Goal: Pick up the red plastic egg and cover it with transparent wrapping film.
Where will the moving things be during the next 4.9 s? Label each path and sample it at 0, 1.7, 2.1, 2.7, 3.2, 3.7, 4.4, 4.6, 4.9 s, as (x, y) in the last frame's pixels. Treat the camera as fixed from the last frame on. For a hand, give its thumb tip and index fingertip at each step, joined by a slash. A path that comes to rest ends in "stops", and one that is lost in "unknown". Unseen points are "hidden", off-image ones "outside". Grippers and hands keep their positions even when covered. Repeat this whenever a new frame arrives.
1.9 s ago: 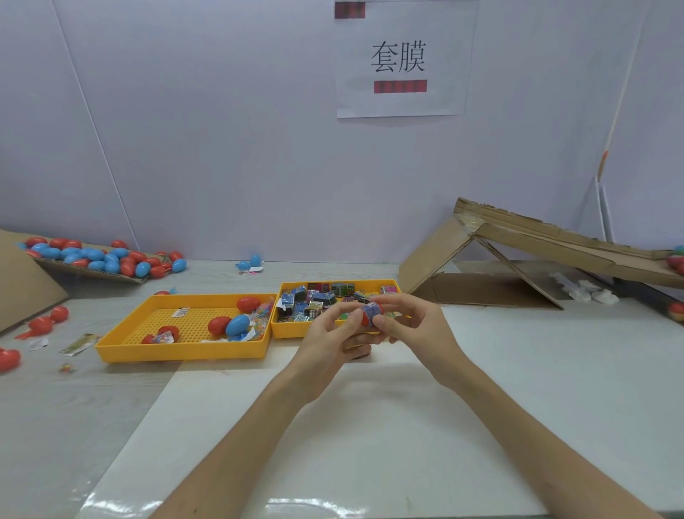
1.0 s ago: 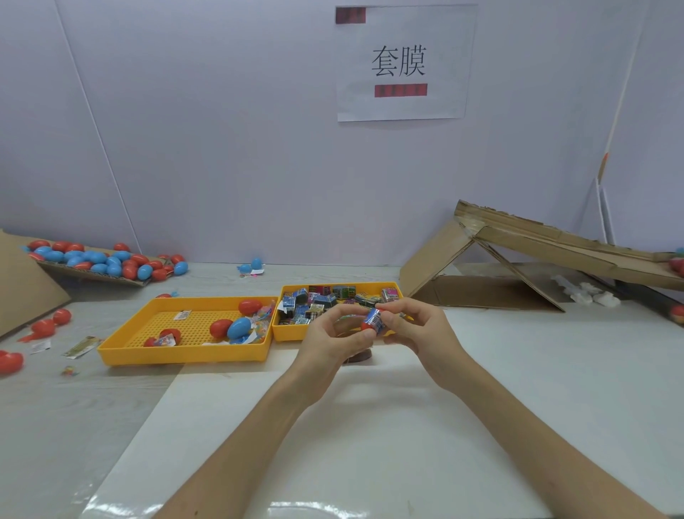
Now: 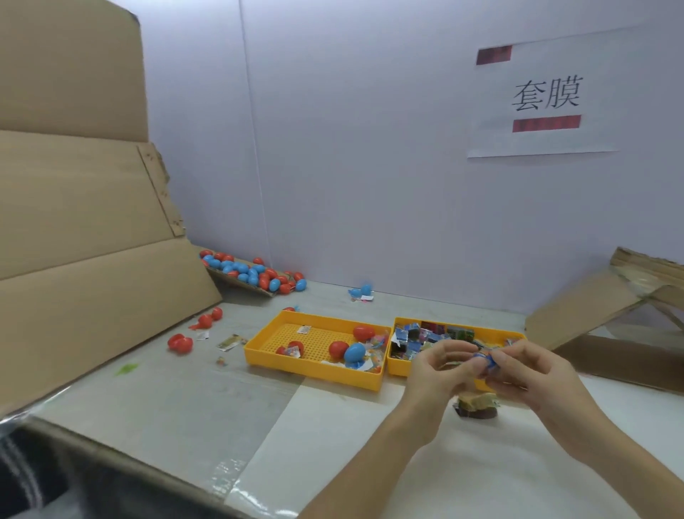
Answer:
red plastic egg with blue printed film: (486, 363) (465, 356) (464, 353) (465, 343) (468, 339) (472, 345) (484, 330) (482, 331) (477, 333)
left hand: (484, 362)/(480, 352) (463, 353)/(464, 348) (458, 348)/(461, 349) (450, 340)/(457, 338) (456, 340)/(457, 343) (461, 339)/(462, 348) (420, 325)/(428, 328) (360, 341)/(359, 327) (346, 349)/(351, 338)
right hand: (496, 358)/(489, 364) (470, 371)/(477, 361) (471, 363)/(470, 346) (485, 343)/(470, 344) (471, 352)/(479, 337) (475, 354)/(478, 347) (489, 343)/(486, 329) (487, 344)/(486, 332) (483, 346)/(482, 334)

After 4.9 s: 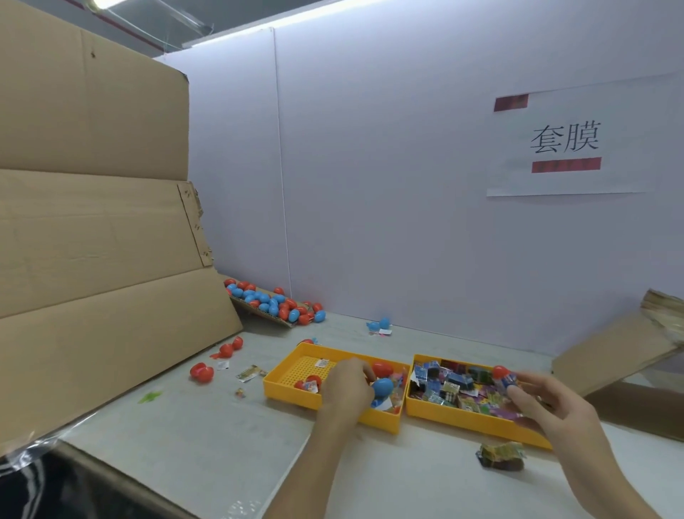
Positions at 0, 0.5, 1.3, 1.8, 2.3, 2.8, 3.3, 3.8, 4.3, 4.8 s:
red plastic egg with blue printed film: (503, 378) (511, 370) outside hidden hidden hidden hidden hidden hidden hidden
red plastic egg: (360, 383) (364, 380) (368, 382) (368, 384) (376, 360) (461, 447) (453, 442) (451, 440) (459, 422) (455, 415)
yellow printed transparent film sleeve: hidden hidden hidden hidden hidden hidden (487, 450) (509, 453) (502, 407) (490, 407)
bundle of printed film sleeves: (501, 457) (501, 457) (501, 457) (501, 457) (501, 457) (493, 456) (485, 457) stops
left hand: (367, 385)/(372, 374) (369, 368)/(376, 363) (377, 387)/(382, 370) (371, 385)/(382, 371) (385, 354)/(382, 337) (492, 459)/(487, 431) (488, 458)/(478, 434) (487, 458)/(475, 436) (503, 435)/(498, 411) (486, 413)/(494, 420)
right hand: (510, 391)/(508, 378) (519, 377)/(508, 371) (606, 332)/(593, 330) (546, 408)/(528, 407) (506, 435)/(503, 434) (505, 459)/(489, 452) (509, 460)/(495, 454) (524, 461)/(518, 464) (512, 414)/(518, 412) (493, 407)/(491, 389)

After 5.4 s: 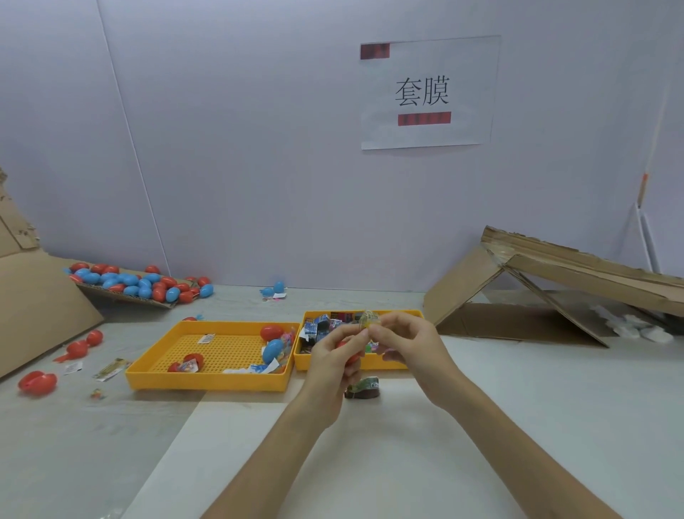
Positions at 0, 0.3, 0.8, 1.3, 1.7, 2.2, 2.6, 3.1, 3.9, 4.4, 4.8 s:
red plastic egg: (346, 351) (349, 359) (337, 351) (338, 353) (345, 376) (342, 347) (347, 329) (353, 331) (361, 334) stops
yellow printed transparent film sleeve: (369, 322) (369, 327) (370, 332) (368, 339) (368, 343) (367, 334) (373, 325) (371, 325) (377, 331) stops
left hand: (373, 333)/(373, 332) (366, 332)/(367, 346) (365, 335)/(367, 340) (369, 337)/(368, 348) (370, 347)/(367, 358) (366, 348)/(366, 345) (343, 325)/(350, 311) (346, 322)/(353, 312) (367, 342)/(367, 320) (377, 351)/(373, 322) (369, 338)/(369, 320)
right hand: (370, 328)/(372, 331) (373, 327)/(371, 335) (374, 328)/(374, 332) (371, 331)/(369, 334) (371, 336)/(369, 340) (377, 340)/(368, 330) (387, 333)/(375, 315) (385, 332)/(374, 317) (382, 326)/(380, 329) (379, 331)/(381, 324) (377, 333)/(377, 323)

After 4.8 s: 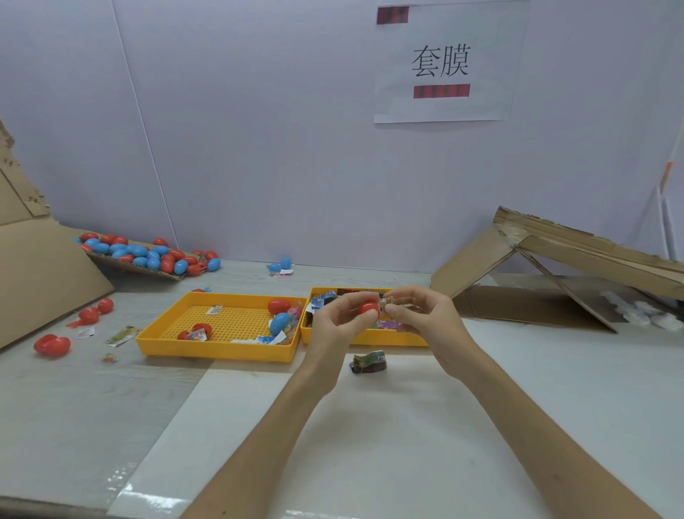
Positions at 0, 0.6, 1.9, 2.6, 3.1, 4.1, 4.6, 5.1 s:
yellow printed transparent film sleeve: (383, 305) (381, 310) (380, 313) (376, 319) (378, 311) (371, 300) (364, 297) (367, 296)
left hand: (376, 313)/(377, 295) (377, 316)/(372, 299) (378, 317)/(373, 301) (379, 327)/(377, 315) (379, 313)/(375, 301) (358, 301)/(364, 296) (359, 307)/(369, 299) (363, 305)/(373, 299)
right hand: (385, 308)/(385, 299) (384, 306)/(382, 300) (383, 314)/(381, 313) (380, 323)/(379, 323) (382, 312)/(379, 311) (387, 304)/(392, 294) (367, 321)/(371, 296) (373, 314)/(378, 296)

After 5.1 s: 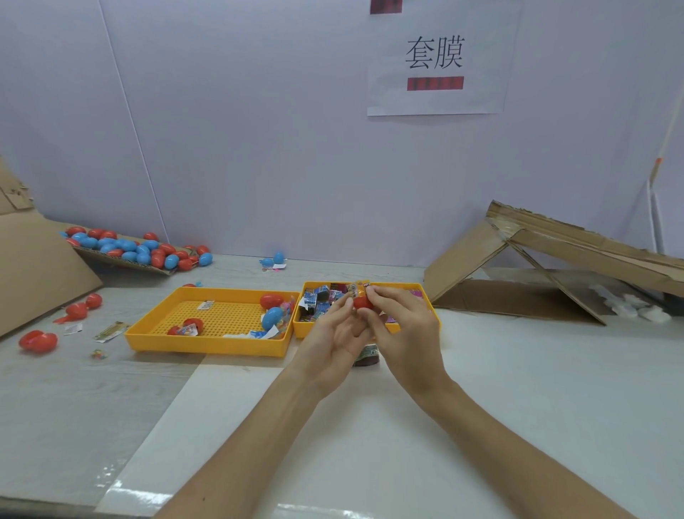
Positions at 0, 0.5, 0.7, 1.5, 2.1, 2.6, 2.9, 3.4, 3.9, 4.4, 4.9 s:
red plastic egg: (362, 301) (365, 298) (364, 294) (364, 295) (363, 298) (366, 300) (366, 298) (366, 294) (374, 294) stops
left hand: (356, 299)/(366, 292) (360, 293)/(372, 287) (359, 293)/(371, 289) (360, 292)/(375, 288) (353, 289)/(373, 290) (358, 295)/(376, 293) (358, 298)/(377, 296) (352, 292)/(361, 286) (361, 303)/(365, 287) (363, 306)/(364, 285) (366, 308)/(367, 286)
right hand: (366, 308)/(371, 290) (369, 305)/(374, 274) (368, 305)/(373, 282) (369, 301)/(367, 278) (369, 302)/(371, 290) (372, 307)/(374, 284) (371, 308)/(374, 286) (384, 307)/(371, 271) (372, 294)/(377, 284) (380, 288)/(376, 283) (373, 296)/(374, 283)

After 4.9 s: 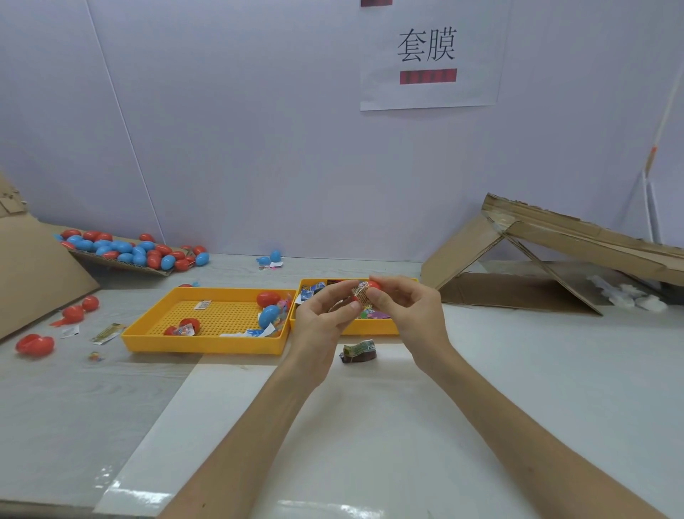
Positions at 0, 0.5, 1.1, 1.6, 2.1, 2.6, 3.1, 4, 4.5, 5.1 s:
red plastic egg: (368, 291) (364, 293) (366, 292) (366, 298) (367, 294) (359, 293) (359, 301) (359, 318) (358, 322) (357, 308)
yellow printed transparent film sleeve: (362, 293) (361, 294) (363, 293) (364, 299) (366, 296) (359, 291) (359, 300) (363, 318) (360, 322) (356, 309)
left hand: (361, 304)/(362, 281) (359, 304)/(357, 281) (361, 303)/(359, 281) (365, 308)/(360, 289) (365, 305)/(360, 287) (365, 303)/(353, 294) (377, 318)/(367, 284) (370, 336)/(366, 304) (367, 339)/(366, 308) (364, 322)/(359, 294)
right hand: (368, 291)/(369, 279) (369, 290)/(366, 284) (381, 283)/(369, 279) (371, 292)/(368, 283) (384, 282)/(368, 279) (371, 292)/(368, 275) (368, 300)/(368, 292) (372, 320)/(375, 316) (375, 322)/(374, 323) (371, 308)/(371, 302)

